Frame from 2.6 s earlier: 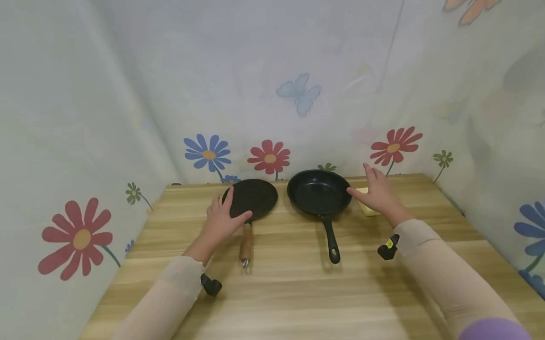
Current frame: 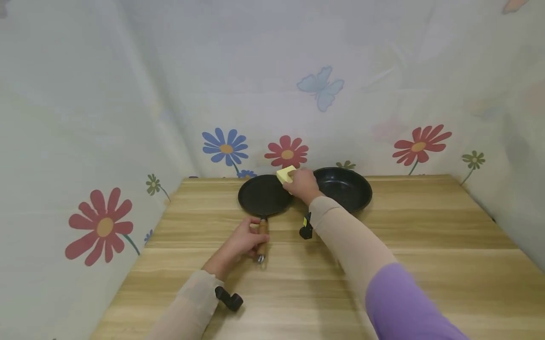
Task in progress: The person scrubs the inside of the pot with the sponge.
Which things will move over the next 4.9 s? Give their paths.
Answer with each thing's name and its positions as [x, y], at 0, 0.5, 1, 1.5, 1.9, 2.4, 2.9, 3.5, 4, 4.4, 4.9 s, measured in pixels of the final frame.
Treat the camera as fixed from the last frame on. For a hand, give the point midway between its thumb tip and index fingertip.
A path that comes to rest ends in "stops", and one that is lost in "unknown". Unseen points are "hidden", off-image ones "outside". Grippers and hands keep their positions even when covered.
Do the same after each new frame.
yellow sponge: [286, 175] [268, 181] [261, 182] [260, 183] [257, 184] [251, 191] [251, 198] [259, 204] [264, 204] [258, 202] [251, 197]
right hand: [283, 179] [265, 187] [257, 190] [254, 188] [253, 189] [248, 194] [249, 201] [258, 206] [263, 207] [258, 205] [251, 199]

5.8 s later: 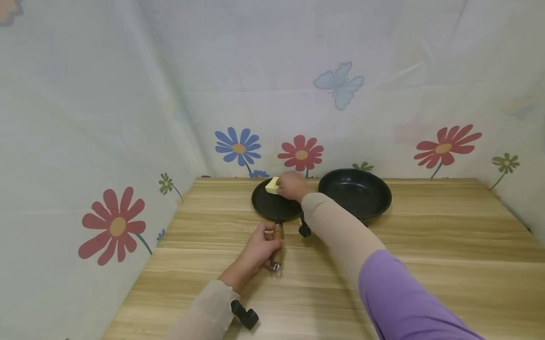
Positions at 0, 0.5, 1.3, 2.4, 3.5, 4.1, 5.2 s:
yellow sponge: [273, 186] [288, 185] [299, 196] [292, 210] [274, 208] [300, 202] [281, 186]
right hand: [273, 187] [287, 184] [299, 192] [291, 207] [274, 208] [300, 202] [280, 188]

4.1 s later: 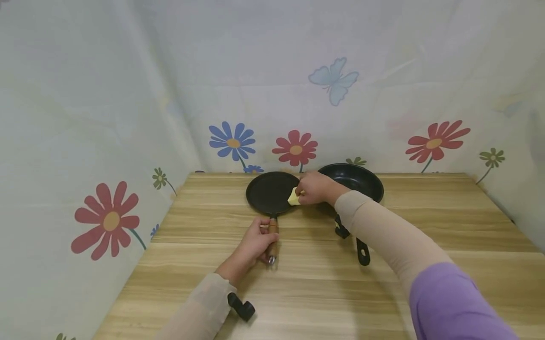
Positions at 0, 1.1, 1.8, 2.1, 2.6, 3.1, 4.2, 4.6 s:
yellow sponge: [295, 197] [275, 181] [261, 185] [257, 195] [259, 195] [257, 188] [293, 192] [289, 200]
right hand: [295, 197] [275, 183] [260, 188] [257, 195] [258, 195] [257, 188] [291, 190] [288, 199]

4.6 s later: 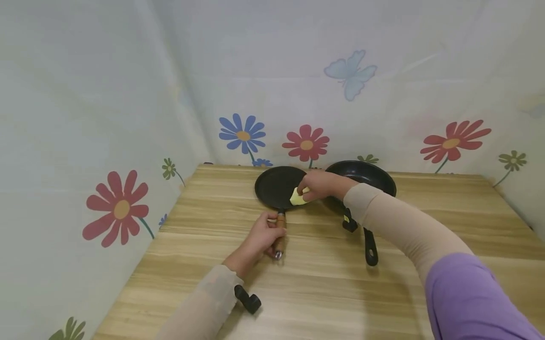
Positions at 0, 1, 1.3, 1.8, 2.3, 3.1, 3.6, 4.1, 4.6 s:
yellow sponge: [298, 196] [276, 195] [266, 188] [268, 179] [277, 195] [283, 183] [279, 194] [266, 190] [275, 178]
right hand: [297, 195] [271, 198] [262, 192] [262, 182] [272, 199] [278, 187] [273, 198] [263, 194] [270, 180]

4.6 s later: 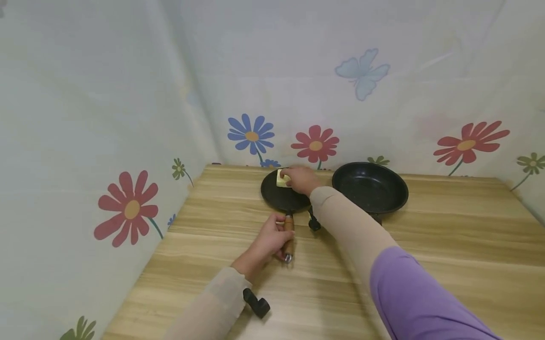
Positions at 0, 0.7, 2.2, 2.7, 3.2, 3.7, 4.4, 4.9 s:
yellow sponge: [284, 178] [286, 187] [289, 190] [283, 192] [304, 173] [340, 162] [357, 168] [355, 178]
left hand: [285, 225] [285, 225] [285, 224] [286, 223] [285, 209] [308, 200] [360, 226] [370, 231]
right hand: [278, 181] [281, 189] [283, 194] [278, 195] [297, 176] [331, 163] [347, 165] [344, 170]

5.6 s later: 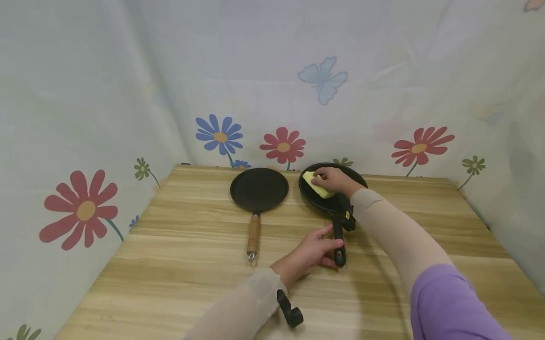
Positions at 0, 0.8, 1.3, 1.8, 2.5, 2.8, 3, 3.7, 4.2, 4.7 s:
yellow sponge: [318, 184] [330, 201] [349, 203] [358, 202] [358, 185] [352, 179] [348, 178] [333, 175] [324, 174] [313, 183]
right hand: [307, 178] [314, 197] [332, 200] [350, 199] [352, 186] [347, 183] [342, 181] [327, 177] [318, 177] [307, 186]

